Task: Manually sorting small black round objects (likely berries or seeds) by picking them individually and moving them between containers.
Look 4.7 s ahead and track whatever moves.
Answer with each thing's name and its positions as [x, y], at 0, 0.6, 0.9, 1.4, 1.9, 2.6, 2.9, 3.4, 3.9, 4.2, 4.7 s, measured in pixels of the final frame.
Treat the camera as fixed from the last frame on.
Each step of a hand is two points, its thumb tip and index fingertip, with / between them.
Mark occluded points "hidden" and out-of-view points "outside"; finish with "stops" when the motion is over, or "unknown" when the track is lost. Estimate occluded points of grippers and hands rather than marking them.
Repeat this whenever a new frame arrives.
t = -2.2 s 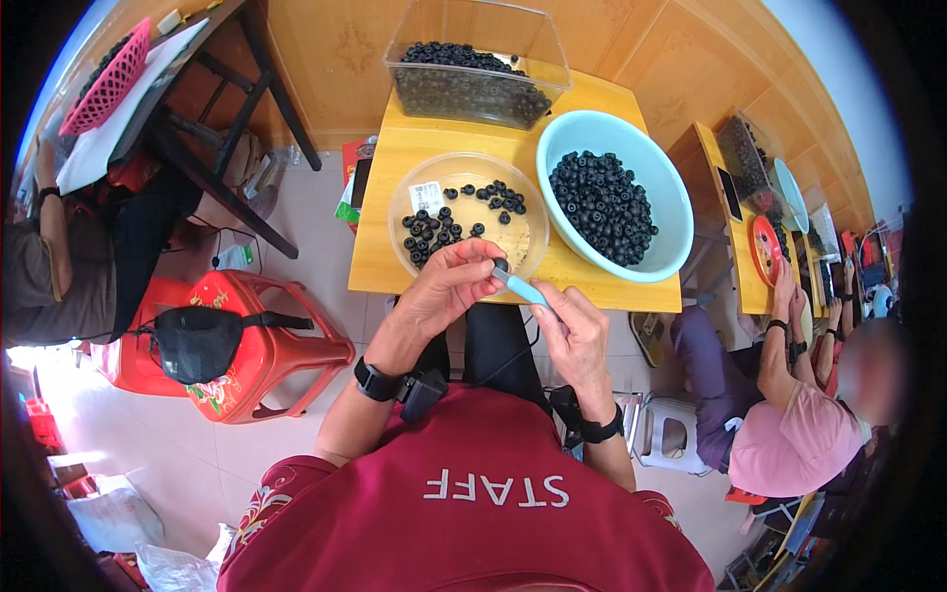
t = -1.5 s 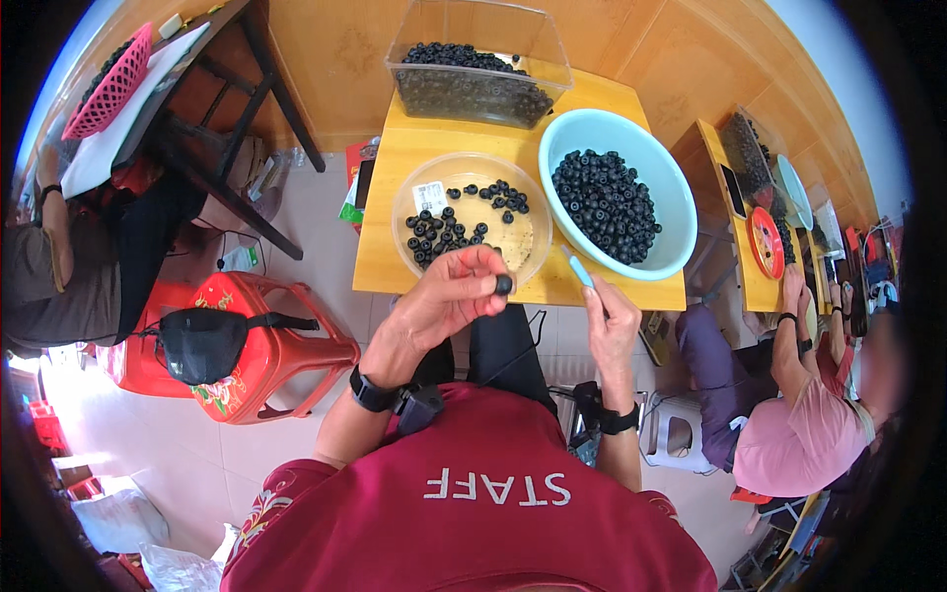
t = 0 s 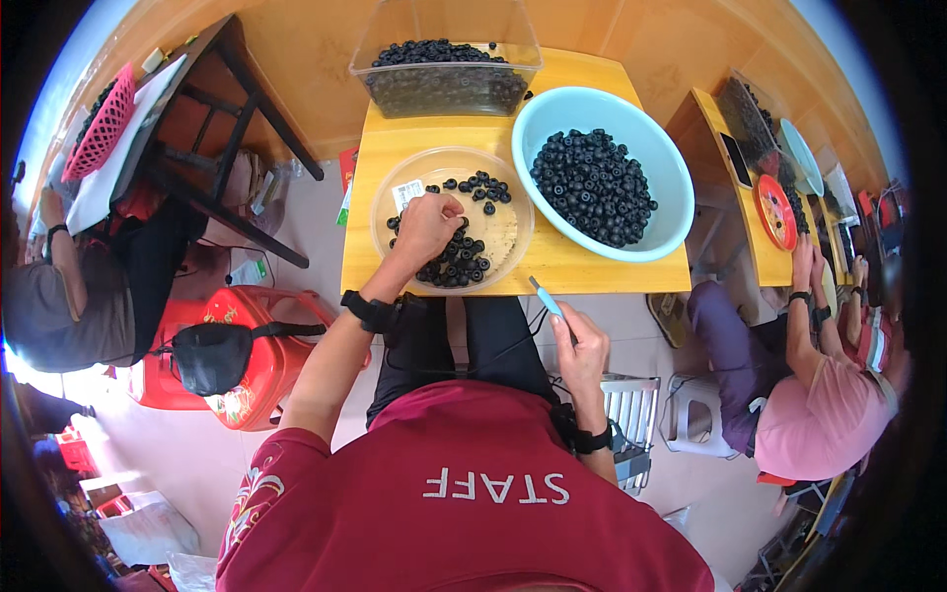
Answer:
small knife with light blue handle: [546, 297] [544, 291] [526, 276] [496, 281] [496, 281] [540, 263] [533, 276] [556, 297] [547, 295] [549, 296] [547, 275]
black round bead: [462, 222] [470, 215] [466, 251] [467, 260] [470, 264] [457, 267] [459, 258] hidden hidden hidden hidden
black round bead: [488, 209] [488, 209] [488, 209] [488, 209] [488, 209] [488, 209] [488, 209] [489, 209] [489, 209] [488, 213] [486, 239]
left hand: [460, 221]/[458, 214] [466, 222]/[464, 213] [451, 252]/[464, 235] [450, 259]/[463, 247] [454, 260]/[463, 251] [444, 265]/[450, 257] [452, 262]/[458, 245] [544, 164]/[543, 147] [482, 207]/[490, 198] [482, 212]/[484, 202] [477, 238]/[483, 227]
right hand: [556, 316]/[558, 304] [553, 312]/[555, 296] [537, 297]/[537, 279] [511, 302]/[513, 282] [512, 302]/[514, 280] [553, 283]/[554, 269] [546, 296]/[547, 285] [564, 317]/[565, 304] [556, 314]/[558, 302] [560, 316]/[561, 304] [557, 298]/[559, 281]

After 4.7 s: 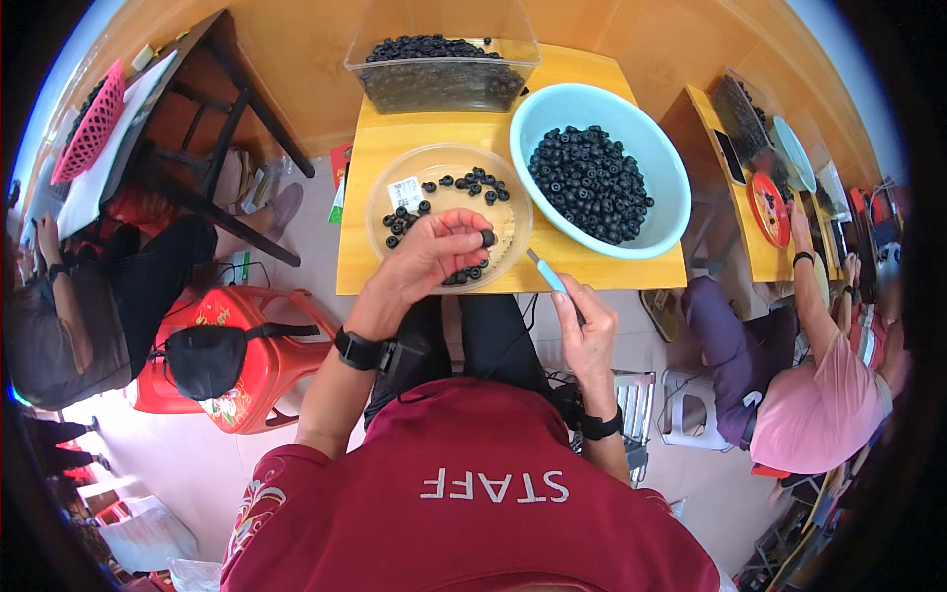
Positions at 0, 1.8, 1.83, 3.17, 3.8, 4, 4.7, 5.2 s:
small knife with light blue handle: [547, 272] [535, 279] [536, 280] [554, 291] [541, 286] [536, 276] [499, 280] [501, 279]
black round bead: [487, 237] [460, 252] [457, 251] hidden hidden hidden hidden hidden
black round bead: [429, 186] [429, 186] [429, 186] [429, 186] [449, 190] [475, 237] [475, 262] [474, 266]
left hand: [477, 235]/[483, 225] [467, 258]/[461, 243] [464, 256]/[457, 243] [457, 168]/[462, 158] [445, 203]/[440, 190] [467, 239]/[470, 225] [460, 263]/[468, 250] [459, 267]/[464, 256]
right hand: [557, 295]/[559, 278] [548, 301]/[550, 285] [548, 302]/[550, 286] [564, 309]/[565, 296] [551, 306]/[552, 292] [548, 298]/[549, 280] [513, 300]/[516, 284] [518, 295]/[519, 279]

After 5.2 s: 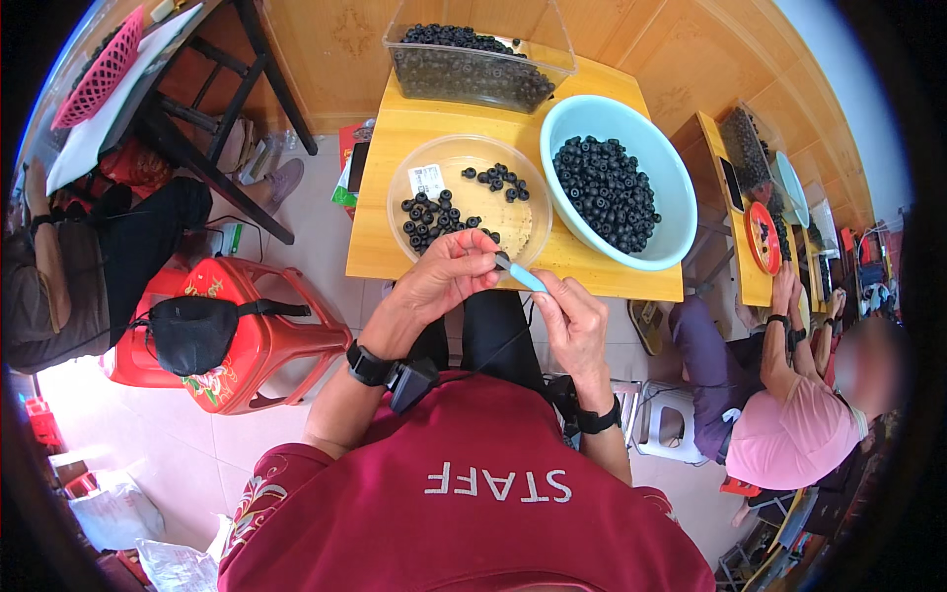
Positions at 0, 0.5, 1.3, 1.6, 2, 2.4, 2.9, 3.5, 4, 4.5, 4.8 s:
small knife with light blue handle: [522, 275] [543, 264] [564, 285] [589, 287] [569, 281] [560, 284] [536, 268] [512, 261] [522, 262] [548, 258] [538, 265]
black round bead: [502, 259] [499, 257] [546, 204] hidden hidden hidden hidden hidden hidden hidden hidden
black round bead: [468, 173] [468, 173] [468, 173] [474, 177] [481, 181] [483, 195] [492, 234] [491, 240] [503, 242] [491, 243] [488, 240]
left hand: [485, 258]/[490, 249] [484, 257]/[494, 242] [534, 192]/[535, 185] [532, 155]/[531, 144] [478, 192]/[478, 180] [480, 204]/[480, 191] [479, 224]/[491, 219] [476, 238]/[485, 227] [490, 239]/[496, 231] [478, 243]/[482, 235] [478, 245]/[484, 225]
right hand: [538, 293]/[540, 277] [555, 285]/[556, 272] [572, 305]/[574, 290] [593, 306]/[596, 291] [577, 298]/[580, 284] [568, 301]/[573, 288] [545, 286]/[549, 273] [523, 280]/[526, 262] [535, 280]/[538, 263] [559, 277]/[561, 264] [551, 286]/[552, 274]

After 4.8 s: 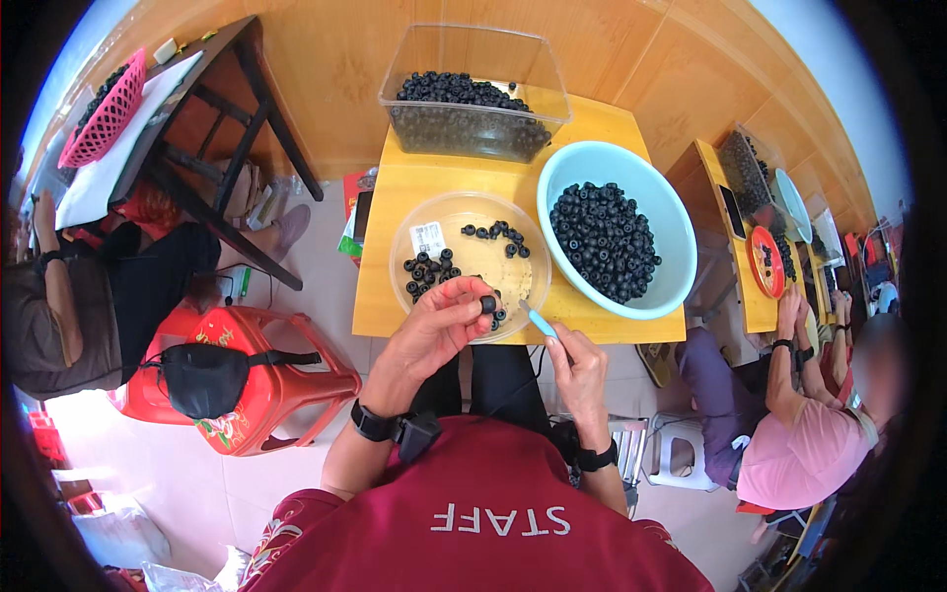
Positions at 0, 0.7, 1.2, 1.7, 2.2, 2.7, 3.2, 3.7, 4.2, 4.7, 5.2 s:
small knife with light blue handle: [539, 320] [545, 342] [549, 341] [550, 342] [542, 334] [517, 321] [510, 318] [513, 320] [508, 320] [537, 308] [526, 322]
black round bead: hidden hidden hidden hidden [477, 287] [488, 294] [490, 299] [489, 305] [487, 305] [481, 318] [476, 307]
left hand: [477, 308]/[483, 288] [570, 232]/[569, 220] [505, 254]/[502, 242] [501, 250]/[502, 244] [471, 284]/[481, 272] [477, 290]/[484, 280] [479, 295]/[483, 287] [476, 303]/[481, 293] [474, 303]/[477, 295] [469, 316]/[472, 309] [471, 313]/[472, 295]
right hand: [552, 339]/[553, 327] [554, 358]/[555, 347] [559, 359]/[561, 350] [558, 360]/[561, 352] [550, 353]/[553, 342] [529, 339]/[531, 324] [522, 336]/[525, 320] [525, 339]/[527, 323] [522, 339]/[524, 322] [549, 329]/[549, 316] [539, 341]/[540, 328]

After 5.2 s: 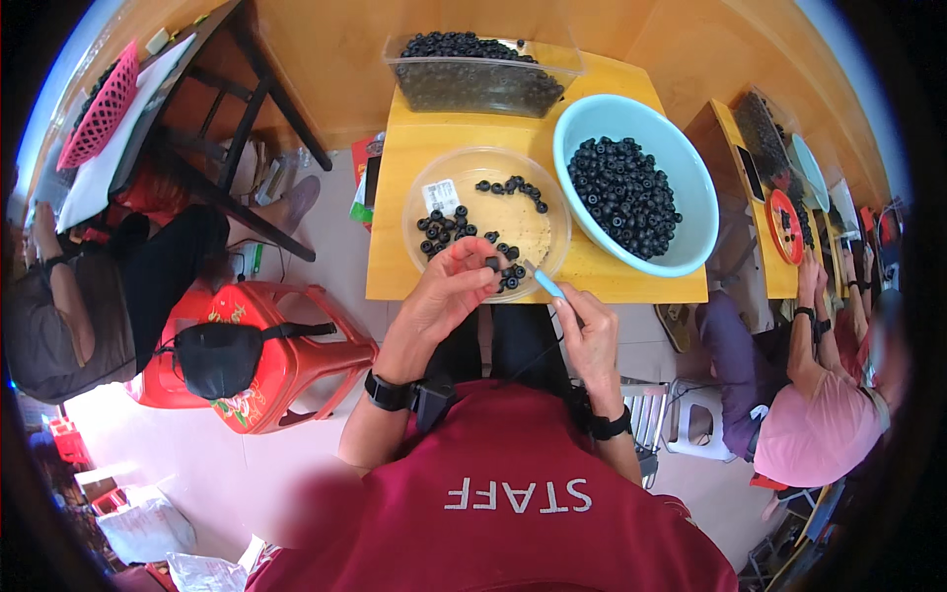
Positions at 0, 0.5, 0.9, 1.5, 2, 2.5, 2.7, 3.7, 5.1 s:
small knife with light blue handle: [545, 280] [575, 286] [615, 288] [606, 293] [598, 290] [558, 278] [538, 278] [556, 259] [588, 293]
black round bead: hidden hidden hidden [530, 207] [516, 216] [508, 249] [509, 253] [492, 264] hidden
left hand: [486, 271]/[487, 252] [519, 217]/[515, 212] [535, 190]/[538, 171] [523, 209]/[530, 202] [512, 220]/[513, 207] [497, 251]/[508, 234] [496, 253]/[504, 236] [478, 269]/[479, 255] [474, 184]/[479, 171]
right hand: [558, 300]/[559, 287] [585, 304]/[587, 291] [618, 308]/[622, 294] [612, 312]/[614, 298] [604, 310]/[607, 295] [569, 297]/[570, 280] [550, 296]/[552, 279] [572, 280]/[571, 268] [596, 315]/[598, 302]

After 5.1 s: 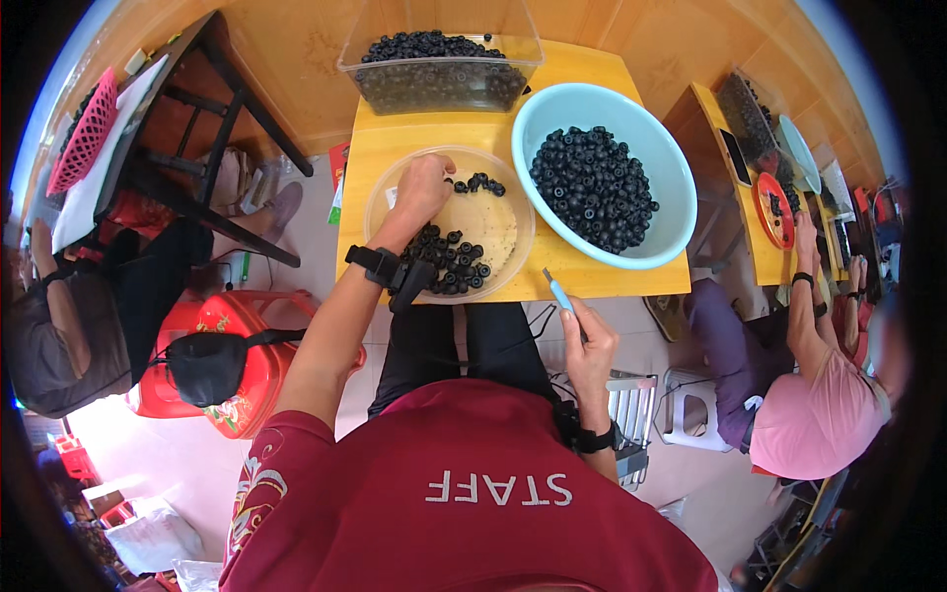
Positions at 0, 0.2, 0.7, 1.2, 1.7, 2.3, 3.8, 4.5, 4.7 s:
small knife with light blue handle: [558, 290] [560, 293] [548, 281] [515, 273] [504, 275] [534, 254] [554, 287] [538, 277] [513, 279]
black round bead: [447, 181] [448, 182] [472, 217] [474, 251] [480, 257] [466, 282] hidden hidden hidden
black round bead: [460, 186] [460, 186] [460, 186] [460, 186] [460, 186] [460, 186] [459, 185] [470, 234] [470, 252]
left hand: [443, 184]/[448, 171] [440, 187]/[445, 179] [467, 217]/[475, 206] [461, 251]/[475, 236] [465, 254]/[473, 243] [451, 274]/[459, 265] [455, 191]/[456, 178] [461, 233]/[470, 219] [457, 247]/[466, 237]
right hand: [567, 312]/[569, 298] [567, 313]/[569, 299] [561, 303]/[562, 286] [530, 294]/[531, 276] [520, 295]/[521, 279] [542, 280]/[543, 266] [564, 308]/[567, 295] [551, 299]/[553, 284] [528, 297]/[529, 281]

